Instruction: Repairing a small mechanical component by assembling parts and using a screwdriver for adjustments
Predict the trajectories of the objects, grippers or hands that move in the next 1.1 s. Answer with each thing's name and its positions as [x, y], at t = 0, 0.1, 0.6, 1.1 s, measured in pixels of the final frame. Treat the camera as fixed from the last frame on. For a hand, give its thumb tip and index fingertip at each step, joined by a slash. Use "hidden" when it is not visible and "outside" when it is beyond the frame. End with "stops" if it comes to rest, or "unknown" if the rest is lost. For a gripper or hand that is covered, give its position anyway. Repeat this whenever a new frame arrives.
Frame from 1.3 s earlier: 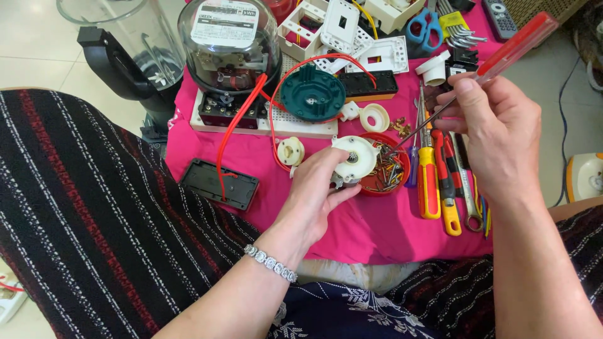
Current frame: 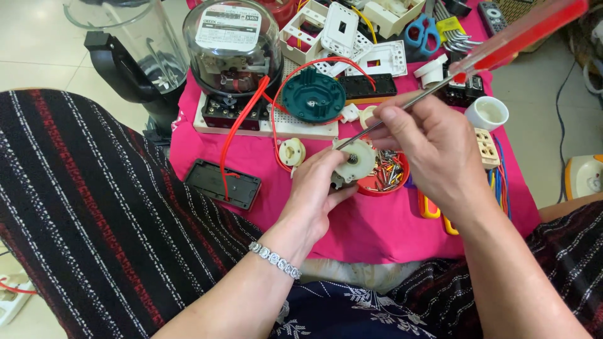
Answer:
long screwdriver with red translucent handle: [462, 73] [480, 71] [485, 66] [483, 66]
right hand: [388, 111]/[380, 114] [409, 100]/[401, 104] stops

